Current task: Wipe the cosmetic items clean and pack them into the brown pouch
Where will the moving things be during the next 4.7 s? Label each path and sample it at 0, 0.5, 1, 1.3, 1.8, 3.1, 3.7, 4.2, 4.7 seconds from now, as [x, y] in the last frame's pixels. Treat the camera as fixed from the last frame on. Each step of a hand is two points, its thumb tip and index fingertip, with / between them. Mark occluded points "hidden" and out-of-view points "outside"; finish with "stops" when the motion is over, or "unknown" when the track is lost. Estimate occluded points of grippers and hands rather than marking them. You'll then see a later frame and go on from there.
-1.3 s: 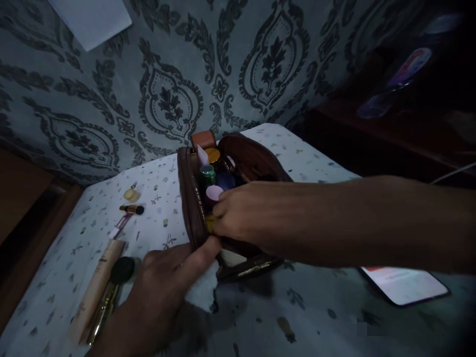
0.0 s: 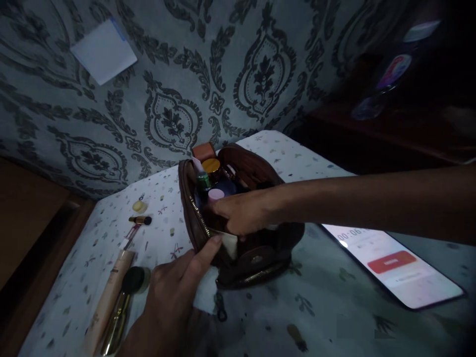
white wipe: [207, 292] [207, 292] [207, 291] [205, 291] [206, 290] [208, 287] [209, 287] [212, 287] [189, 304]
purple bottle with pink cap: [216, 196] hidden hidden hidden hidden [216, 208] [205, 202] [209, 202] [211, 198]
left hand: [197, 280]/[217, 236] [192, 283]/[217, 237] [201, 279]/[220, 238] [193, 284]/[219, 238] [192, 282]/[220, 238] [185, 292]/[216, 235] [185, 296]/[216, 235] [184, 300]/[217, 230] [182, 304]/[190, 263]
right hand: [238, 235]/[223, 236] [216, 228]/[199, 224] [206, 222]/[201, 217] [212, 217]/[205, 212] [203, 218]/[187, 211] [224, 218]/[212, 200] [217, 204]/[196, 195] [226, 202]/[206, 200] unknown

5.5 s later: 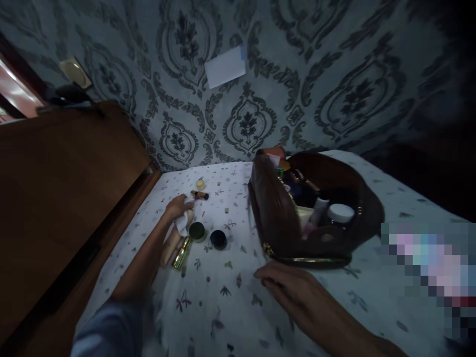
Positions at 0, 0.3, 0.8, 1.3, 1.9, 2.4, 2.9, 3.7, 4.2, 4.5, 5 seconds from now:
white wipe: [183, 222] [182, 224] [242, 257] [243, 261] [216, 269] [204, 304] [214, 297] [214, 286] [212, 289] [211, 292] [224, 297]
pink lip gloss tube: [189, 205] [190, 196] [254, 249] [252, 268] [230, 276] [242, 286] [242, 295] [241, 292] [239, 293] [238, 297] [242, 300]
left hand: [191, 202]/[187, 201] [191, 201]/[187, 202] [252, 255]/[249, 255] [246, 261]/[248, 240] [222, 238]/[227, 255] [200, 320]/[205, 294] [206, 306]/[217, 289] [207, 292]/[220, 279] [204, 292]/[216, 280] [203, 299]/[215, 284] [213, 308]/[227, 289]
right hand: [265, 277]/[251, 282] [247, 269]/[237, 267] [249, 267]/[237, 253] [243, 276]/[243, 285] [233, 299]/[233, 277] [244, 294]/[242, 280] [240, 298]/[240, 292] [241, 300]/[242, 298] [236, 299]/[236, 293] [238, 305]/[240, 299] [241, 309]/[243, 304]

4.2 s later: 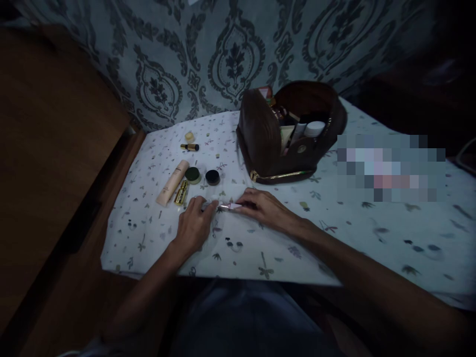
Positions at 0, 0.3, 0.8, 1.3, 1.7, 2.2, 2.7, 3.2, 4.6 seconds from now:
white wipe: [213, 208] [213, 210] [224, 211] [213, 212] [220, 215] [215, 213] [208, 215] [231, 220] [213, 222]
pink lip gloss tube: [235, 206] [235, 209] [238, 211] [234, 212] [235, 215] [234, 216] [230, 217] [240, 221] [232, 224]
left hand: [208, 211]/[216, 202] [208, 214]/[216, 205] [216, 219]/[226, 206] [204, 217]/[214, 206] [208, 224]/[219, 211] [206, 223]/[215, 209] [198, 223]/[207, 211] [224, 231]/[234, 216] [201, 234]/[212, 219]
right hand: [234, 208]/[233, 207] [235, 214]/[236, 211] [237, 216]/[239, 212] [234, 213]/[232, 211] [234, 220]/[235, 214] [234, 221]/[228, 207] [233, 222]/[230, 220] [238, 224]/[225, 195] [230, 229]/[225, 219]

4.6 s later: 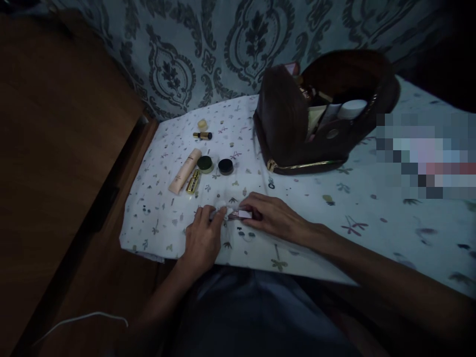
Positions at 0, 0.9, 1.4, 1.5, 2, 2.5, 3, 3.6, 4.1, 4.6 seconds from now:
white wipe: [225, 211] [230, 216] [222, 220] [222, 220] [226, 219] [226, 219] [220, 216] [217, 215] [214, 214] [213, 213]
pink lip gloss tube: [245, 214] [243, 218] [242, 220] [241, 221] [241, 222] [238, 219] [266, 180] [318, 54] [306, 68] hidden
left hand: [212, 223]/[224, 208] [220, 229]/[232, 213] [210, 233]/[222, 218] [210, 234]/[222, 218] [213, 231]/[225, 216] [217, 221]/[228, 214] [214, 211]/[220, 214] unknown
right hand: [243, 219]/[237, 210] [245, 222]/[235, 206] [241, 225]/[241, 221] [242, 226]/[243, 221] [242, 227]/[232, 207] [241, 223]/[235, 221] [280, 183]/[271, 179] [312, 56]/[324, 53] [298, 85]/[304, 73] [260, 64]/[270, 67]

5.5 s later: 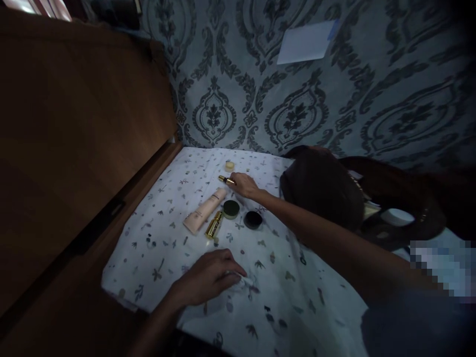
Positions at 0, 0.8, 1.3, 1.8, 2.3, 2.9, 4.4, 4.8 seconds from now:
white wipe: [244, 280] [235, 278] [232, 246] [268, 257] [250, 256] [250, 259] [254, 255] [259, 258]
green jar with dark lid: [231, 209] [232, 209] [262, 260] [263, 265] [260, 262] [263, 265] [268, 264] [269, 265]
left hand: [240, 275]/[248, 277] [244, 286]/[249, 277] [236, 255]/[237, 249] [264, 256]/[268, 252] [251, 263]/[255, 256] [250, 262]/[255, 253] [255, 258]/[253, 239] [261, 268]/[265, 249]

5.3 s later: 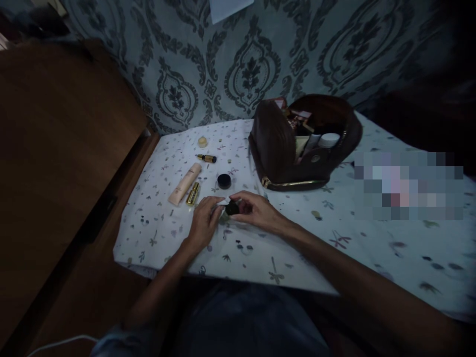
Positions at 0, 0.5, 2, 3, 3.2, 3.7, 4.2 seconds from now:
white wipe: [224, 202] [226, 206] [224, 204] [228, 203] [229, 204] [232, 202] [230, 194]
green jar with dark lid: [232, 208] [234, 206] [233, 205] [237, 203] [238, 200] [240, 203] [239, 200]
left hand: [222, 206]/[228, 202] [222, 214]/[230, 207] [220, 210]/[227, 203] [224, 211]/[231, 202] [225, 211]/[232, 202] [228, 208]/[235, 198] [226, 203]/[233, 189]
right hand: [230, 217]/[227, 200] [231, 214]/[227, 198] [234, 215]/[230, 199] [237, 211]/[231, 196] [234, 211]/[231, 193] [232, 210]/[232, 195] [234, 199]/[230, 186]

